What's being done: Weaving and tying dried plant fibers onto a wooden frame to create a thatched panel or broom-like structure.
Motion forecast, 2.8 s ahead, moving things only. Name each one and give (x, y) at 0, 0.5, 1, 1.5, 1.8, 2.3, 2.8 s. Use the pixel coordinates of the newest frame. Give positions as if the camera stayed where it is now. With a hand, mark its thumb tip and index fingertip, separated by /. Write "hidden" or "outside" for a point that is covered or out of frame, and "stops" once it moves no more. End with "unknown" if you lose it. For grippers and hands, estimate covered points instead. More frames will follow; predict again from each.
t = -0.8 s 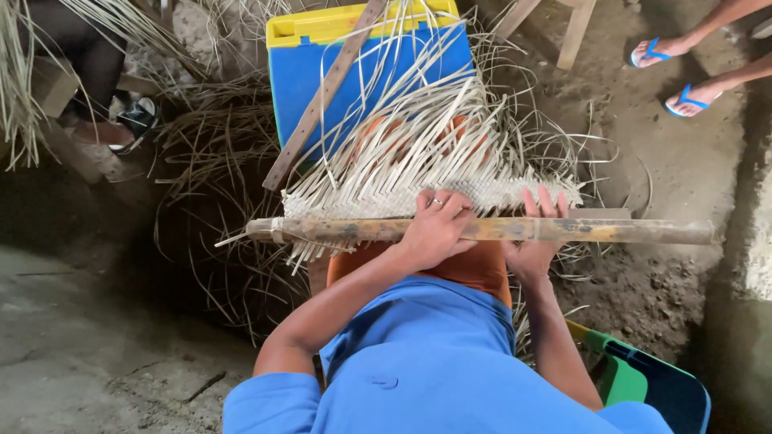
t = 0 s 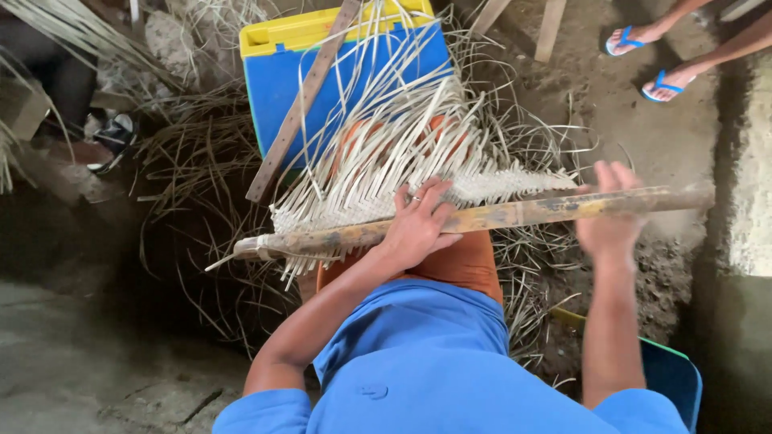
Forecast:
split bamboo pole tied at one end: (473, 219) (459, 228) (475, 224) (475, 223) (461, 217) (444, 219) (438, 217)
woven dried palm fiber panel: (404, 187) (403, 186) (426, 184) (426, 181) (423, 186) (415, 188) (414, 188)
right hand: (589, 186)/(593, 167) (561, 160)/(568, 192) (596, 175)/(614, 156) (605, 190)/(640, 192) (630, 208)/(641, 204) (616, 207)/(618, 211) (623, 207)/(618, 207)

